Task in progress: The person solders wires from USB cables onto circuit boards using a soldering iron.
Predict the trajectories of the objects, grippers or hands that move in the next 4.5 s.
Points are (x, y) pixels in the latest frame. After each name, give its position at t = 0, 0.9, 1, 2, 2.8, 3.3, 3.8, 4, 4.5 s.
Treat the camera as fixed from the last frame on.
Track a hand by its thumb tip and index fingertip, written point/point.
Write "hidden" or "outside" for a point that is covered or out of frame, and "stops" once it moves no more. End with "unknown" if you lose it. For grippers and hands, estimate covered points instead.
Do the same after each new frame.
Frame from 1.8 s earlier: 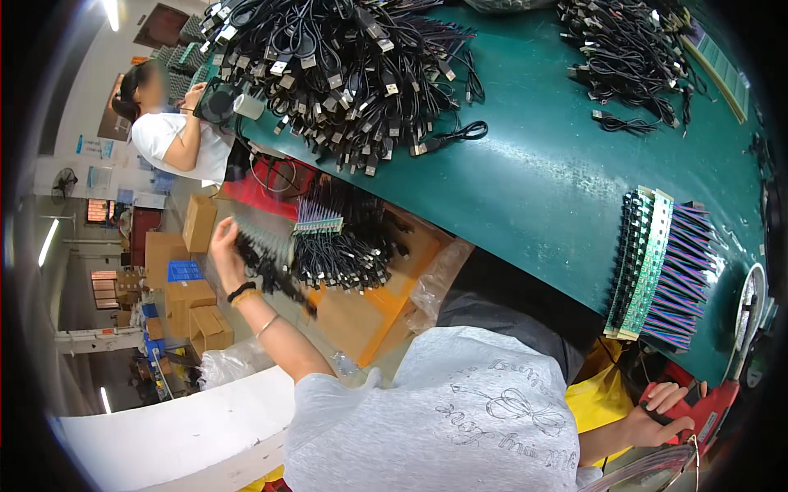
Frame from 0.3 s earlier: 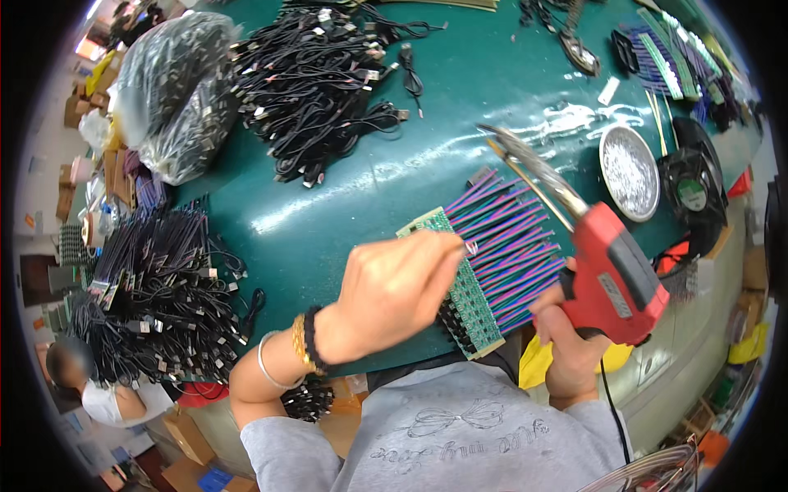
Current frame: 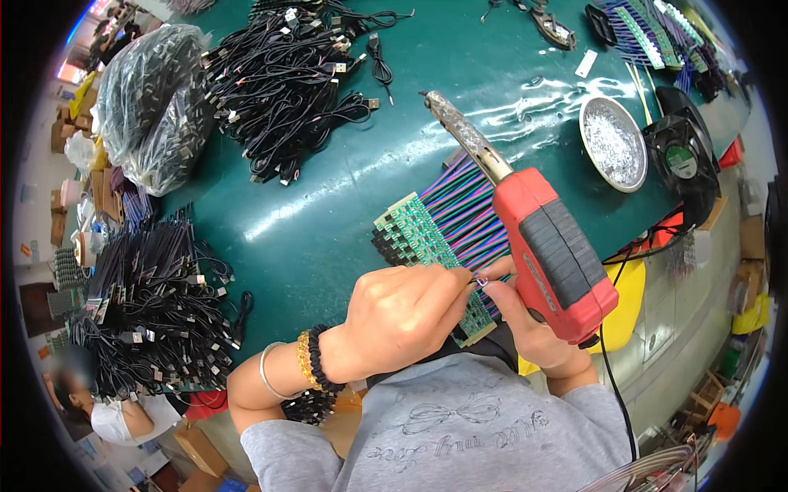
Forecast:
red soldering gun: (542, 240) (574, 246) (551, 247) (582, 292) (575, 299) (579, 293) (598, 307) (585, 314) (566, 316)
coiled black USB cable: (474, 282) (480, 298) (481, 301) (379, 227) (386, 230) (384, 230) (388, 227) stops
left hand: (464, 288)/(458, 281) (470, 298)/(466, 300) (468, 300)/(463, 303) (400, 216)/(386, 220) (402, 217)/(388, 219) (399, 216)/(385, 221) (402, 217)/(389, 218) stops
right hand: (480, 297)/(494, 251) (507, 300)/(503, 286) (495, 304)/(492, 282) (567, 336)/(543, 300) (547, 350)/(533, 333) (570, 348)/(536, 302) (585, 376)/(554, 300) (555, 382)/(542, 353) (532, 361)/(527, 342)

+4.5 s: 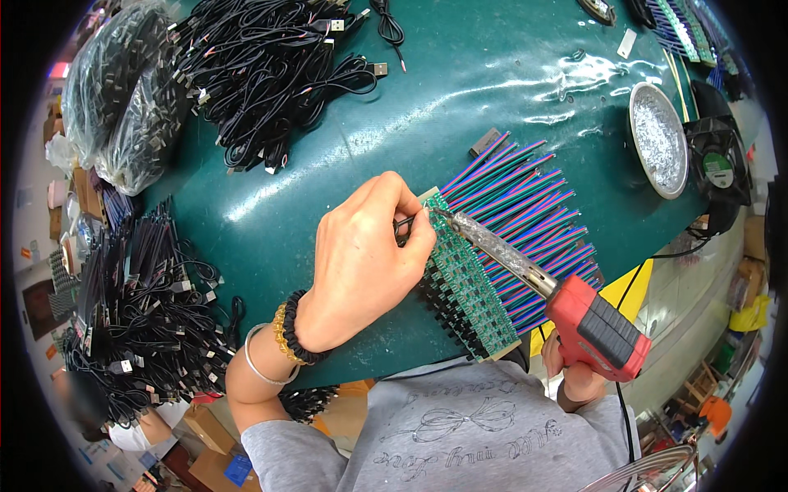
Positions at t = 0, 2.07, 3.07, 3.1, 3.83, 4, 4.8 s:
red soldering gun: (587, 320) (585, 316) (610, 307) (609, 305) (615, 307) (624, 310) (585, 276)
coiled black USB cable: (403, 229) (400, 227) (360, 257) stops
coiled black USB cable: hidden hidden hidden hidden hidden (346, 87) (350, 348)
left hand: (420, 214)/(404, 214) (422, 212)/(402, 212) (361, 160)/(350, 146) (340, 140)/(329, 122) (329, 69)/(326, 59) (335, 107)/(341, 97) (466, 351)/(469, 349)
right hand: (548, 364)/(545, 347) (545, 352)/(544, 333) (601, 370)/(564, 293) (602, 368)/(566, 292) (601, 367)/(576, 291) (594, 359)/(587, 291) (503, 336)/(510, 308)

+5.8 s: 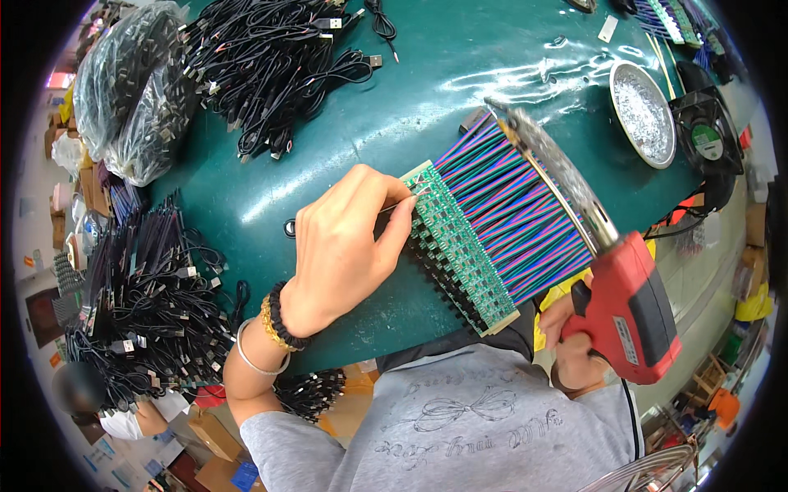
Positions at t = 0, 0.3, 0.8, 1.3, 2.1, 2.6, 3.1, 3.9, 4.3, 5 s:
red soldering gun: (628, 295) (625, 297) (599, 303) (604, 304) (607, 312) (607, 290) (615, 291) (618, 278) (567, 292) (587, 269)
coiled black USB cable: (382, 215) (387, 212) (391, 212) (390, 213) (389, 213) (389, 213) (332, 226) stops
coiled black USB cable: hidden hidden hidden hidden hidden hidden (300, 81) (391, 202) (482, 291) (498, 320)
right hand: (550, 327)/(556, 286) (608, 369)/(571, 285) (562, 351)/(557, 351) (574, 354)/(565, 348) (554, 347)/(554, 331) (588, 354)/(564, 287) (605, 349)/(567, 343) (550, 319)/(565, 262) (496, 326)/(535, 266) (511, 321)/(524, 281)

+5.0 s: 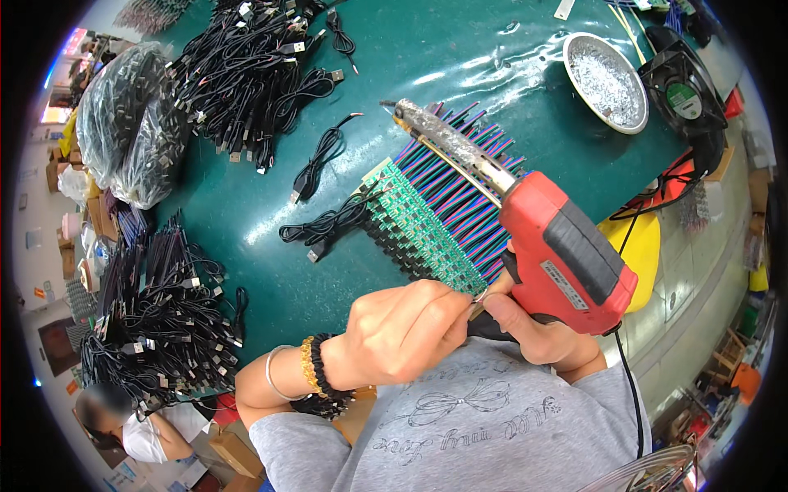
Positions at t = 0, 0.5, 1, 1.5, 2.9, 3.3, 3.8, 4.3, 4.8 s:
red soldering gun: (557, 244) (614, 284) (600, 285) (587, 286) (586, 292) (593, 284) (604, 260) (613, 259) (541, 232)
coiled black USB cable: (473, 303) (370, 198) (371, 190) (371, 188) (377, 201) (375, 201) (300, 184) stops
coiled black USB cable: (319, 160) (319, 160) (319, 160) (319, 160) (319, 160) (319, 160) (319, 160) (341, 135) (371, 285)
left hand: (455, 301)/(460, 293) (383, 197)/(377, 190) (386, 199)/(373, 192) (383, 201)/(374, 194) (390, 205)/(376, 200) (391, 203)/(377, 199) (339, 162)/(323, 141) (337, 144)/(339, 136) (450, 313)/(459, 300)
right hand: (488, 304)/(488, 261) (567, 338)/(547, 279) (570, 343)/(558, 333) (551, 326)/(542, 313) (549, 328)/(545, 313) (558, 328)/(551, 305) (597, 320)/(561, 256) (576, 302)/(567, 251) (485, 303)/(482, 266)

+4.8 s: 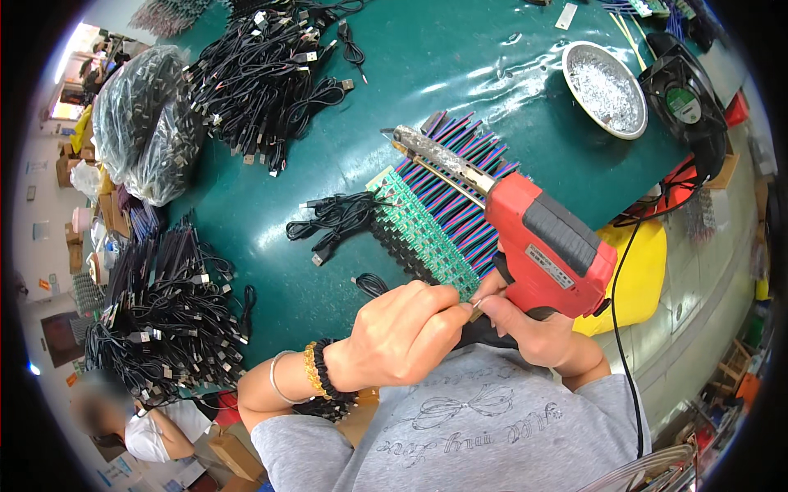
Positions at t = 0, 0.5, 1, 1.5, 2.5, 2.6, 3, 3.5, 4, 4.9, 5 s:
red soldering gun: (539, 236) (580, 275) (609, 300) (592, 299) (595, 304) (590, 305) (594, 309) (597, 277) (604, 272) (571, 241) (566, 247)
coiled black USB cable: (373, 287) (362, 231) (377, 196) (376, 196) (384, 191) (382, 192) (384, 192) (393, 189) (350, 189) stops
coiled black USB cable: (323, 93) (323, 93) (323, 93) (323, 93) (323, 93) (323, 93) (323, 93) (323, 93) (331, 106) (456, 319) (437, 333)
left hand: (450, 316)/(458, 302) (391, 246)/(394, 238) (389, 218)/(394, 207) (390, 219)/(395, 210) (396, 221)/(395, 213) (395, 223)/(394, 214) (396, 223)/(394, 216) (402, 217)/(395, 208) (297, 118)/(299, 116) (434, 331)/(451, 308) (449, 341)/(462, 311)
right hand: (485, 306)/(481, 269) (524, 320)/(515, 305) (553, 341)/(552, 334) (560, 352)/(552, 352) (564, 356)/(558, 350) (565, 355)/(558, 352) (559, 350)/(557, 342) (591, 339)/(558, 273) (597, 327)/(565, 269) (503, 296)/(497, 283) (497, 304)/(489, 293)

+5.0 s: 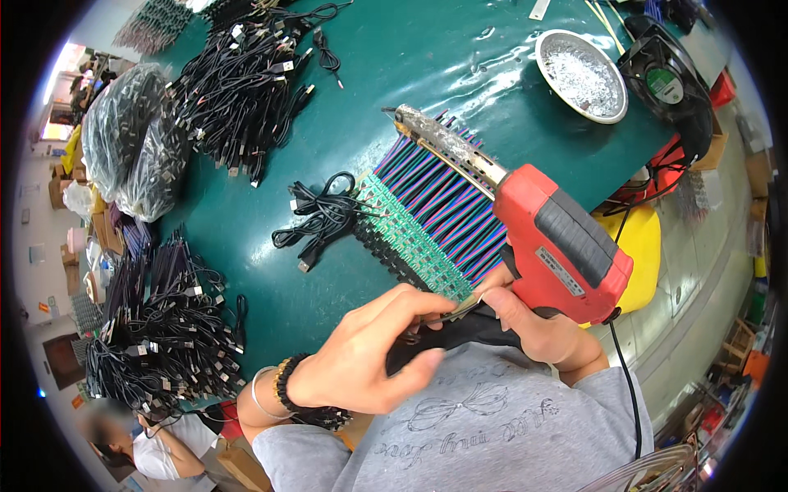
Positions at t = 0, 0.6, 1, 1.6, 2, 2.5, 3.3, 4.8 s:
red soldering gun: (552, 236) (557, 233) (544, 279) (583, 248) (608, 288) (593, 294) (592, 292) (594, 267)
coiled black USB cable: (425, 330) (360, 314) (361, 300) (395, 239) (375, 242) (381, 242) (379, 239) (332, 245)
left hand: (439, 338)/(448, 307) (448, 329)/(450, 318) (443, 338)/(452, 319) (390, 250)/(383, 244) (387, 233)/(375, 233) (390, 235)/(378, 235) (388, 231)/(377, 230) (254, 117)/(241, 107)
right hand: (485, 298)/(476, 288) (484, 313)/(500, 240) (488, 319)/(477, 305) (518, 313)/(524, 260) (612, 342)/(557, 281) (561, 342)/(555, 342) (587, 362)/(550, 337) (589, 325)/(554, 261)

